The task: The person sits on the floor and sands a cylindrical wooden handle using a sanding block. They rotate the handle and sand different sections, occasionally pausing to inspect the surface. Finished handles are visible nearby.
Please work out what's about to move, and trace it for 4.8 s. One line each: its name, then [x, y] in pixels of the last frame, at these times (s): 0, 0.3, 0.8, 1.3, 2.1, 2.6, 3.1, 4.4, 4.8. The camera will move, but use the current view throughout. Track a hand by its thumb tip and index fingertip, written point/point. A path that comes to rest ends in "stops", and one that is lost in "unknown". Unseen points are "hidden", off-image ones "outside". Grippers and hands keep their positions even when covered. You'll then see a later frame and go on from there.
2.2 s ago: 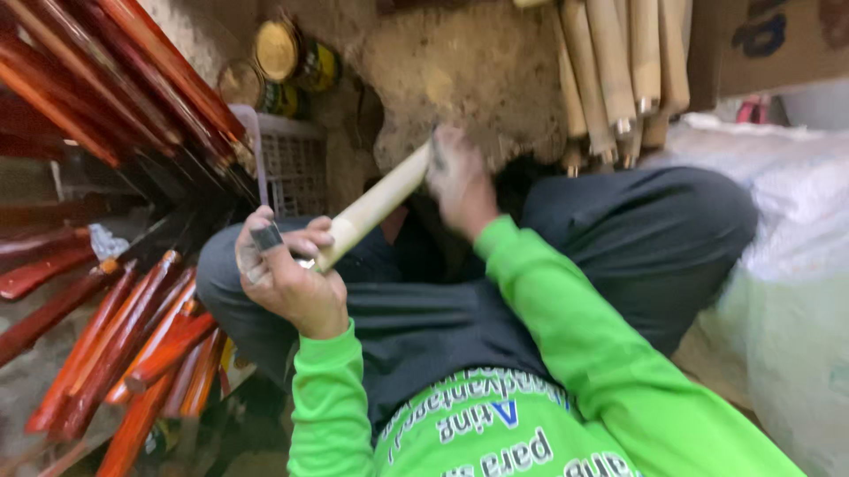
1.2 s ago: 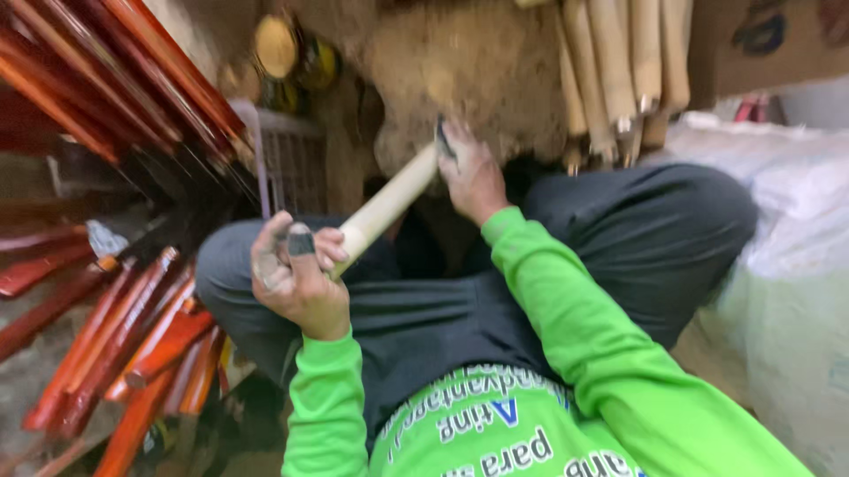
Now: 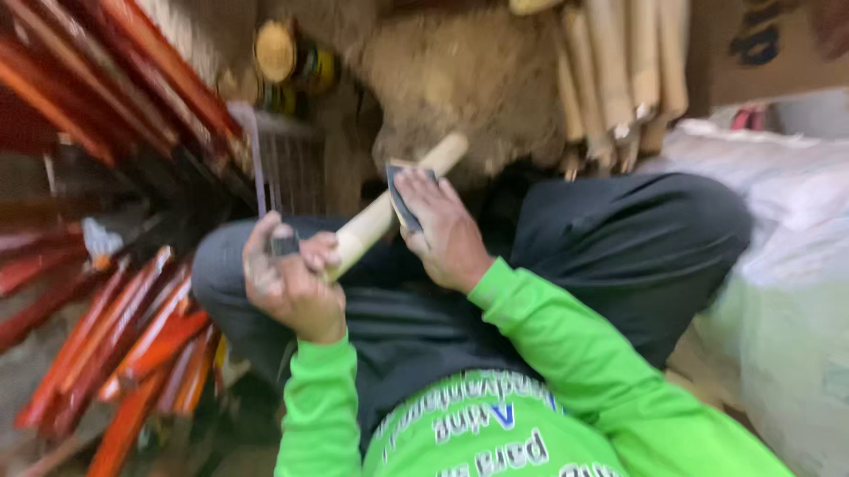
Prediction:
dark rectangular sanding block: [403, 196] [412, 184] [446, 148] [408, 193] [428, 163] [427, 169] [399, 195] [413, 185] [404, 196]
left hand: [278, 236]/[274, 219] [280, 232]/[276, 216] [290, 223]/[288, 207] [296, 229]/[289, 211] [297, 235]/[291, 220] [290, 236]/[288, 219] [287, 235]/[285, 216] [303, 239]/[317, 220] [303, 243]/[316, 223]
right hand: [418, 205]/[409, 162] [418, 204]/[418, 159] [435, 173]/[443, 135] [422, 203]/[414, 165] [422, 193]/[425, 151] [420, 196]/[421, 156] [417, 209]/[411, 171] [423, 208]/[414, 163] [421, 205]/[410, 164]

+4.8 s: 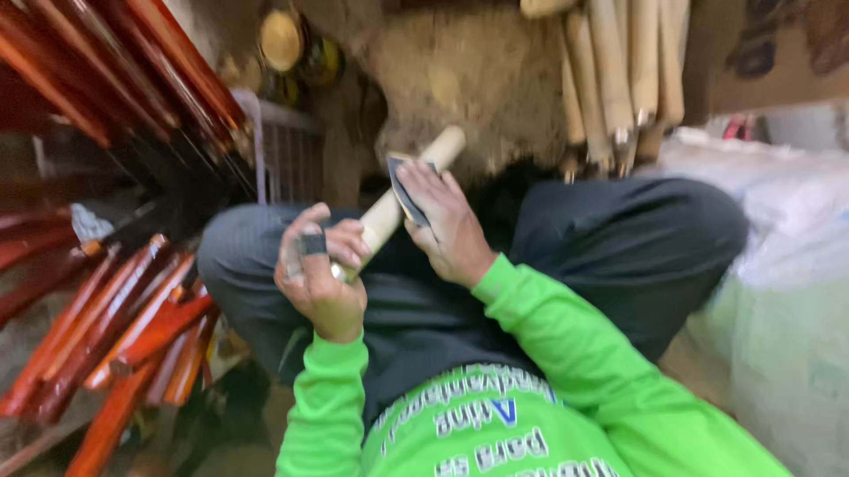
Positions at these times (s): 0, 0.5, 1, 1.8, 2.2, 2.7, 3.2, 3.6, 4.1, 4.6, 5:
pale wooden handle with metal ferrule: [393, 205] [396, 204] [392, 201] [390, 199] [392, 198] [385, 199] [382, 201] [375, 205] [358, 192] [357, 136] [259, 105]
dark rectangular sanding block: [406, 191] [441, 145] [412, 181] [415, 179] [432, 156] [425, 166] [420, 172] [439, 150] [497, 100] [486, 110] [487, 117]
left hand: [307, 233]/[321, 213] [304, 233]/[319, 213] [299, 235]/[314, 215] [291, 231]/[310, 213] [286, 231]/[307, 210] [277, 234]/[310, 209] [268, 239]/[304, 198] [280, 236]/[300, 194] [241, 220]/[302, 166] [397, 122]/[322, 78] [378, 92]/[300, 49]
right hand: [422, 201]/[413, 160] [428, 182]/[426, 145] [421, 200]/[417, 154] [426, 198]/[421, 153] [430, 188]/[428, 147] [427, 199]/[424, 153] [427, 190]/[422, 147] [431, 186]/[428, 147] [503, 104]/[499, 71] [470, 152]/[483, 79] [523, 125]/[531, 48]

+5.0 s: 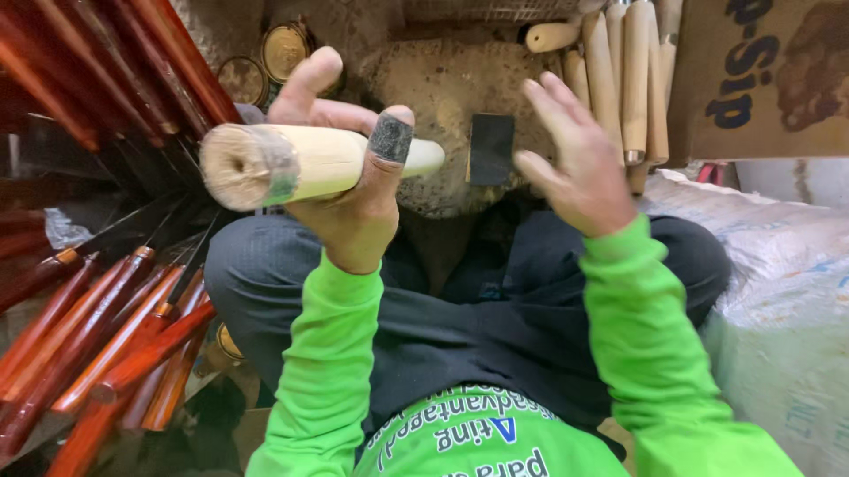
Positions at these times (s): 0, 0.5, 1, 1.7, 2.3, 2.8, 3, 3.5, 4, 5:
pale wooden handle with metal ferrule: [332, 162] [407, 128] [412, 123] [413, 120] [419, 127] outside outside outside outside hidden
pale wooden handle with metal ferrule: [552, 36] [552, 36] [552, 36] [552, 36] [552, 36] [552, 36] [552, 36] [555, 36] [568, 24] [425, 177]
left hand: [401, 125]/[328, 80] [438, 125]/[413, 104] [442, 106]/[402, 65] [439, 108]/[415, 78] outside outside outside outside outside [365, 71]/[368, 57]
right hand: [526, 158]/[537, 87] [517, 175]/[520, 119] [511, 180]/[513, 123] [463, 213]/[462, 138] [455, 213]/[440, 182] outside outside [511, 19]/outside outside [504, 234]/[478, 194]

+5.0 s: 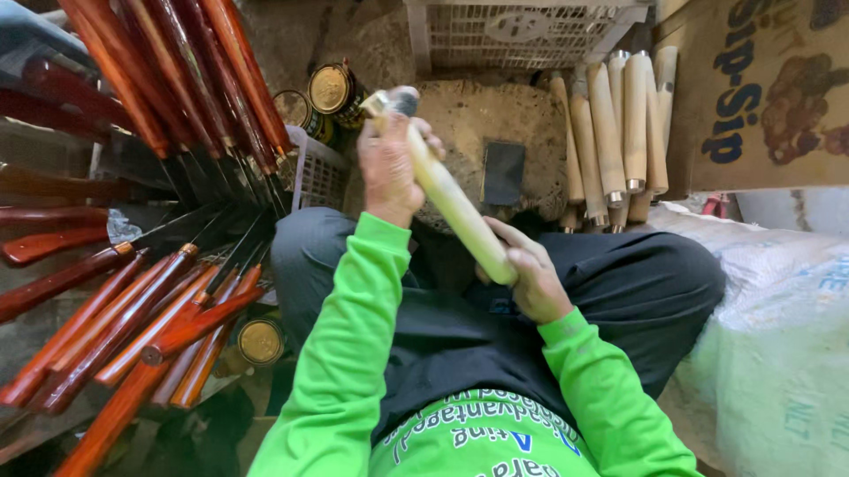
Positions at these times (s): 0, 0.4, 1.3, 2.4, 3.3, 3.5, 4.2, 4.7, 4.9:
dark rectangular sanding block: [503, 172] [502, 174] [494, 183] [418, 217] [402, 256] [418, 203] [413, 225] [421, 194] [388, 248]
pale wooden handle with metal ferrule: [444, 192] [392, 166] [388, 205] [404, 241] [399, 248] [396, 256] [396, 245] [395, 240] [391, 233]
left hand: [399, 97]/[402, 89] [386, 119]/[358, 97] [328, 187]/[324, 172] [387, 262]/[387, 233] [372, 283]/[367, 262] [372, 287]/[368, 267] [366, 278]/[360, 257] [364, 264]/[355, 247] [356, 246]/[347, 228]
right hand: [514, 245]/[491, 212] [494, 170]/[509, 114] [509, 172]/[518, 161] [418, 249]/[421, 195] [406, 278]/[406, 227] [411, 237]/[415, 201] [410, 250]/[411, 210] [413, 222]/[416, 186] [391, 272]/[389, 220]

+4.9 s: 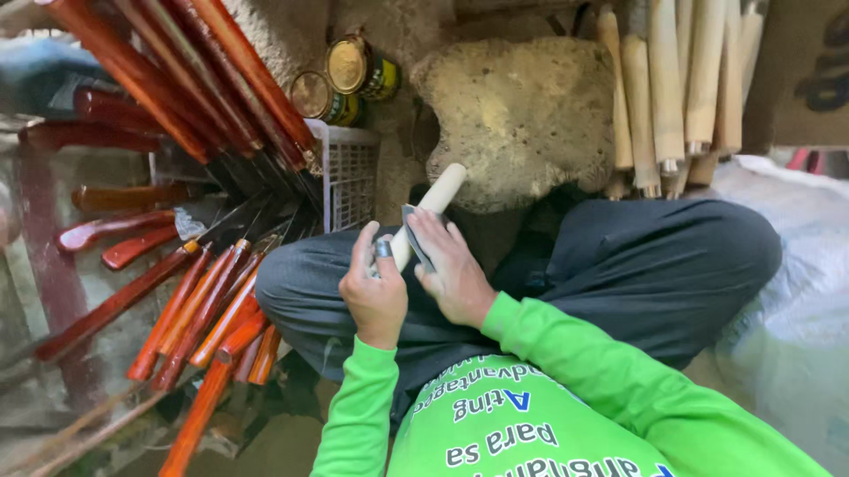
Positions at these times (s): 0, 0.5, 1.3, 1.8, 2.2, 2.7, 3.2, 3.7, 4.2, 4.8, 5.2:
dark rectangular sanding block: [417, 237] [438, 169] [444, 178] [426, 224] [429, 220] [447, 175] [434, 204] [418, 218] [444, 175] [413, 223] [416, 210]
left hand: [385, 241]/[375, 222] [401, 230]/[396, 202] [401, 257]/[398, 240] [426, 276]/[424, 261] [432, 284]/[431, 270] [433, 282]/[429, 271] [425, 277]/[420, 264] [418, 275]/[414, 262] [412, 268]/[406, 254] [390, 257]/[381, 236] [383, 248]/[373, 228]
right hand: [422, 257]/[416, 207] [424, 188]/[423, 155] [432, 206]/[439, 166] [431, 242]/[423, 195] [437, 232]/[429, 190] [441, 200]/[443, 165] [439, 228]/[432, 203] [425, 236]/[420, 197] [438, 210]/[436, 173] [427, 244]/[416, 194] [423, 228]/[421, 184]

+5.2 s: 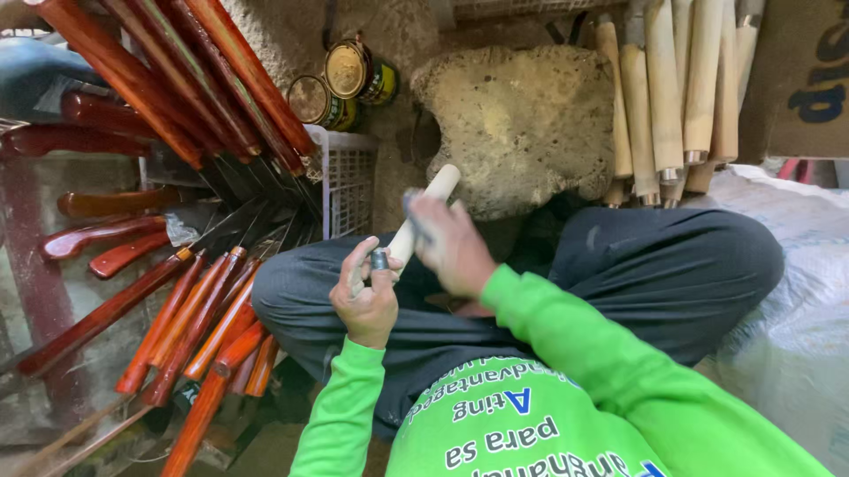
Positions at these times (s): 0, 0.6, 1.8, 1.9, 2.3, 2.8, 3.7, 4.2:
dark rectangular sanding block: [417, 217] [428, 194] [404, 232] [420, 203] [418, 186] [434, 176] hidden hidden
pale wooden handle with metal ferrule: [413, 227] [411, 225] [414, 216] [410, 228] [406, 227] [415, 221] [418, 210] [417, 203]
left hand: [384, 256]/[374, 237] [373, 252]/[366, 232] [374, 253]/[367, 236] [374, 254]/[367, 236] [371, 248]/[363, 228] [394, 232]/[382, 212] [403, 225]/[392, 203] [408, 222]/[396, 199]
right hand: [424, 235]/[421, 191] [424, 223]/[423, 185] [416, 240]/[409, 201] [423, 228]/[416, 191] [427, 218]/[418, 185] [433, 210]/[430, 174] [375, 238]/[374, 235] [406, 239]/[396, 223]

